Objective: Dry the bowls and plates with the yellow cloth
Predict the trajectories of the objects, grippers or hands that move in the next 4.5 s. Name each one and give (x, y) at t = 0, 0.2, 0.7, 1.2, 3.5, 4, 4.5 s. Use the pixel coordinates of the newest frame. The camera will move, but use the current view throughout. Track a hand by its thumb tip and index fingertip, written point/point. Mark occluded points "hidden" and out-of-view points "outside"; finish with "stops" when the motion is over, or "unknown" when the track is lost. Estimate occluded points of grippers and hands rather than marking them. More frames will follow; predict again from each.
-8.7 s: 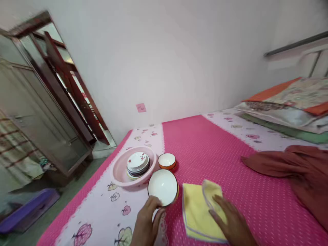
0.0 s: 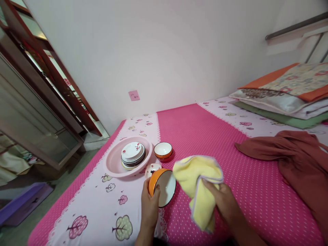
orange bowl with white inside: (162, 187) (164, 189) (166, 192) (167, 193) (168, 171) stops
yellow cloth: (200, 186) (207, 192) (179, 185) (181, 188) hidden (185, 173) (182, 181)
left hand: (159, 182)/(155, 176) (162, 186)/(157, 179) (176, 196)/(171, 180) (170, 197)/(170, 181) (167, 169)/(160, 160) (173, 169)/(167, 159) (166, 172)/(160, 164)
right hand: (200, 179)/(196, 179) (207, 175)/(201, 171) (173, 206)/(163, 185) (173, 194)/(168, 174) unknown

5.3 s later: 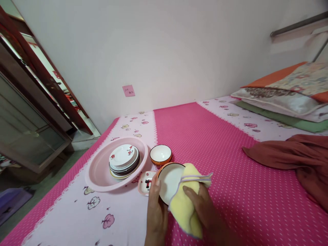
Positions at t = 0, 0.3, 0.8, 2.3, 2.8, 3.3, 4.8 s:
orange bowl with white inside: (172, 184) (177, 198) (178, 189) (188, 199) (184, 195) (169, 191) (174, 186)
yellow cloth: (188, 199) (191, 190) (211, 177) hidden (208, 232) (190, 191) (189, 201)
left hand: (155, 177)/(164, 171) (161, 176)/(177, 176) (158, 182)/(168, 177) (200, 232)/(185, 178) (194, 218)/(180, 176) (174, 188)/(165, 174) (174, 187)/(167, 171)
right hand: (184, 183)/(183, 178) (185, 182)/(183, 178) (203, 173)/(204, 168) unknown

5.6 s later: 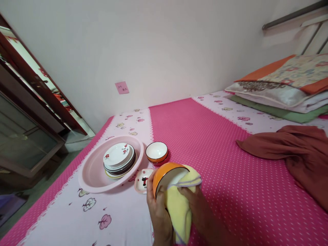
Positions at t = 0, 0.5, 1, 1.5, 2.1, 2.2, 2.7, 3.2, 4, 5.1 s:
orange bowl with white inside: (169, 182) (168, 182) (168, 188) (170, 190) (177, 176) (179, 176) (178, 181) (178, 179) (164, 181) (180, 192)
yellow cloth: hidden hidden (184, 198) (190, 194) (196, 189) (197, 187) (195, 192) (194, 191) (197, 185) hidden
left hand: (160, 183)/(155, 171) (163, 183)/(154, 172) (162, 183)/(155, 172) (164, 180)/(160, 170) (179, 190)/(162, 162) (181, 196)/(165, 162) (185, 192)/(175, 164) (182, 188)/(172, 164) (147, 177)/(153, 165) (191, 213)/(172, 167)

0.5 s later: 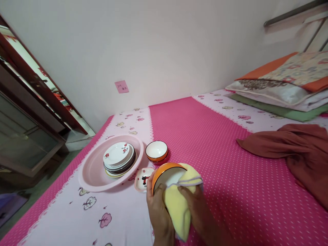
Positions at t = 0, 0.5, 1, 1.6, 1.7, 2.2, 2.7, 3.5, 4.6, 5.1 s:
orange bowl with white inside: (169, 181) (168, 187) (170, 190) (177, 175) (179, 175) (178, 181) (178, 178) (164, 180) (180, 191) (177, 191)
yellow cloth: hidden (184, 198) (190, 193) (196, 188) (198, 187) (195, 191) (194, 190) (197, 185) hidden hidden
left hand: (164, 182)/(155, 171) (162, 183)/(156, 171) (164, 180)/(160, 169) (180, 189)/(162, 161) (181, 195)/(165, 162) (185, 191)/(176, 163) (182, 187)/(172, 163) (147, 176)/(153, 164) (192, 212)/(172, 166) (186, 210)/(175, 170)

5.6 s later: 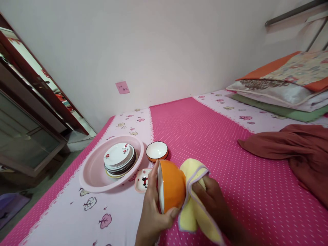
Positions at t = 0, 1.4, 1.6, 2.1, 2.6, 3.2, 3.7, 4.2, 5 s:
orange bowl with white inside: (171, 187) (184, 193) (181, 192) (181, 181) (176, 178) (185, 178) (189, 185) (186, 186) hidden
yellow cloth: (196, 198) (209, 194) (198, 196) (200, 188) (205, 176) (202, 175) (210, 215) (215, 207) (201, 178)
left hand: (180, 203)/(158, 162) (191, 217)/(181, 169) (192, 217)/(184, 170) (164, 176)/(175, 172) (167, 178)/(166, 169) (192, 188)/(175, 166) (193, 200)/(179, 170) (189, 201)/(178, 171) unknown
right hand: (189, 177)/(186, 185) (190, 168)/(186, 176) (186, 184)/(182, 174) (191, 174)/(188, 164) (200, 171)/(200, 160) (182, 177)/(180, 172) (185, 192)/(183, 194) (186, 201)/(185, 206) (200, 162)/(194, 155)

